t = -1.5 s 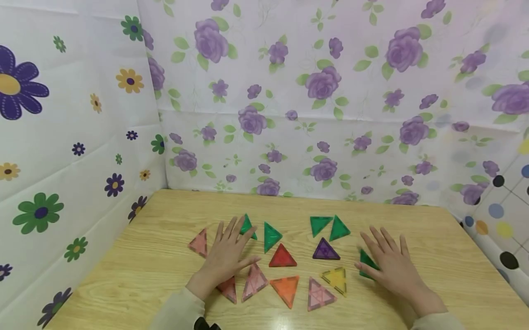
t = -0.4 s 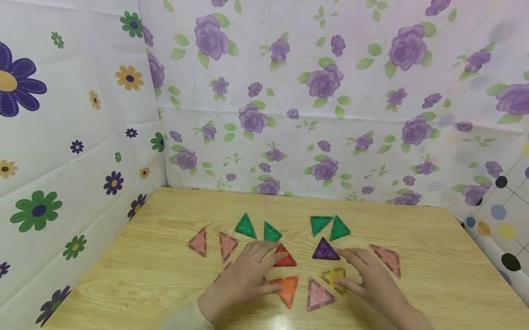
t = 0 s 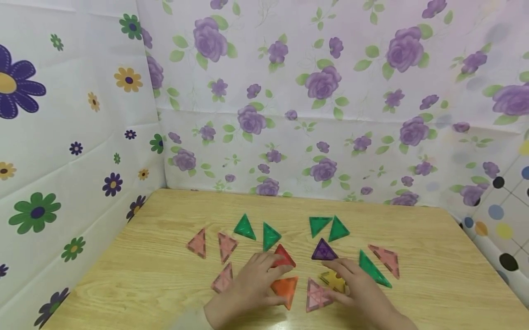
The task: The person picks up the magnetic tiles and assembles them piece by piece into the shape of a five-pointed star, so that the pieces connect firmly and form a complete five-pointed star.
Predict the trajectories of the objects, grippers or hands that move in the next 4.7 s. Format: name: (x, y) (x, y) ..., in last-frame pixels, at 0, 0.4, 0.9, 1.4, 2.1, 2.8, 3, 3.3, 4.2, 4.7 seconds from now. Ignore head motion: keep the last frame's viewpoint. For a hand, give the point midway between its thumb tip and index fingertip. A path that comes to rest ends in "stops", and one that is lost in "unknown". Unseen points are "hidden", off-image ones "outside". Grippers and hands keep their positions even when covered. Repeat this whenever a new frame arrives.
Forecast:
light pink equilateral triangle tile: (317, 296) (316, 297) (315, 298) (311, 299) stops
yellow triangle tile: (335, 280) (335, 280) (335, 280) (335, 280) (335, 280) (332, 280) (332, 280) (332, 281) (328, 285) (322, 288)
left hand: (288, 281) (291, 291) (292, 292) stops
right hand: (318, 274) (306, 289) (303, 293) (299, 294) (296, 295) (323, 278) (328, 277) (327, 282) (321, 284) (315, 288)

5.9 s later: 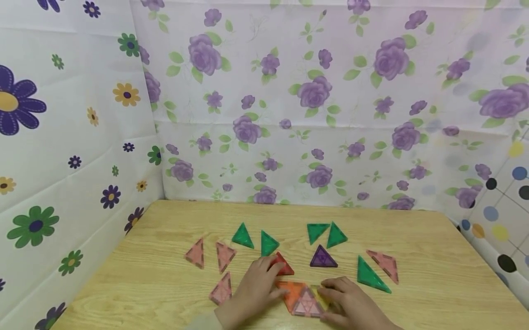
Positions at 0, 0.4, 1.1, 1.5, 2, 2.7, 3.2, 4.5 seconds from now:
red triangle tile: (282, 266) (282, 266) (290, 273) stops
left hand: (284, 274) (284, 276) (289, 279) (290, 279) (298, 293) stops

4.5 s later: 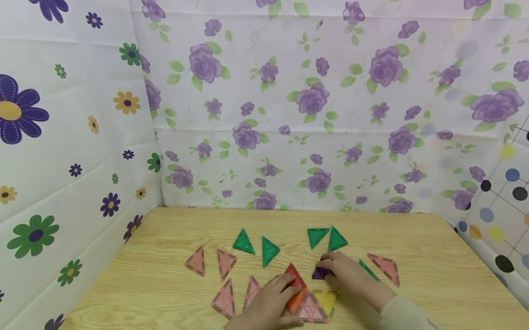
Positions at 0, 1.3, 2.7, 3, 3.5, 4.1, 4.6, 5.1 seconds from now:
left hand: (300, 298) (299, 299) (301, 250) (304, 240) (308, 236) (312, 234) (314, 239) (313, 243)
right hand: (316, 268) (314, 277) (324, 245) (327, 238) (328, 235) (327, 241) (328, 243) (326, 245)

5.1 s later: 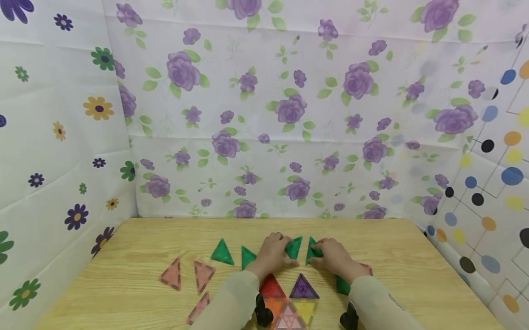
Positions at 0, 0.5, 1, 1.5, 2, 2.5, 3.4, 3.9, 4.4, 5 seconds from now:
green triangle tile: (342, 285) (342, 285) (342, 285) (342, 285) (342, 285) (342, 285) (342, 285) (351, 288) stops
left hand: (293, 250) (292, 253) (292, 255) (294, 257) (297, 251) (309, 248) (337, 270) (352, 277) (354, 278) (354, 281)
right hand: (306, 252) (304, 255) (302, 257) (300, 258) (304, 254) (316, 250) (340, 260) (351, 265) (354, 267) (353, 271)

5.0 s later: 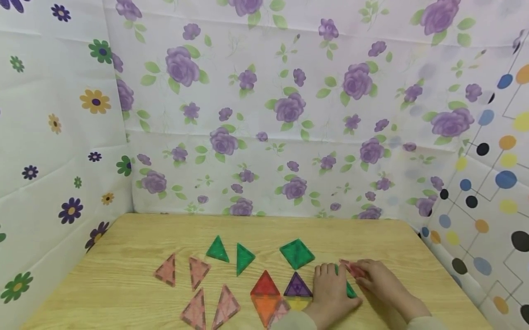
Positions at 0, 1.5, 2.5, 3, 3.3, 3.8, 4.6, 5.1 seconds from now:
green triangle tile: (347, 288) (335, 284) stops
salmon pink triangle tile: (355, 271) (347, 282) (345, 284) (343, 284) (344, 286) (344, 287) (347, 291) (347, 291)
left hand: (349, 281) (339, 282) (336, 284) (336, 283) (337, 285) (337, 285) (324, 270) (291, 269)
right hand: (347, 270) (343, 281) (340, 285) (340, 284) (340, 285) (340, 286) (335, 267) (314, 259)

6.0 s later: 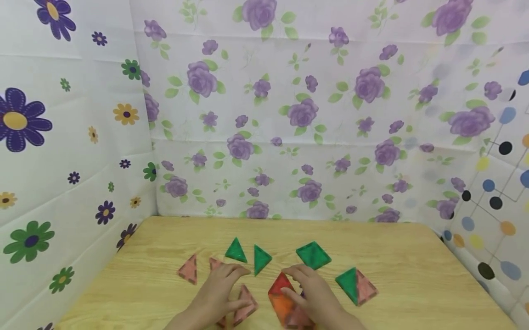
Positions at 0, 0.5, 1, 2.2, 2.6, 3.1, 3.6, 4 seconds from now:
salmon pink triangle tile: (213, 304) (213, 304) (218, 311) (228, 308) stops
left hand: (248, 284) (231, 294) (230, 305) (236, 304) (233, 285) (235, 255) (237, 242) (244, 244)
right hand: (277, 276) (255, 291) (245, 305) (242, 308) (246, 292) (250, 266) (254, 249) (252, 254)

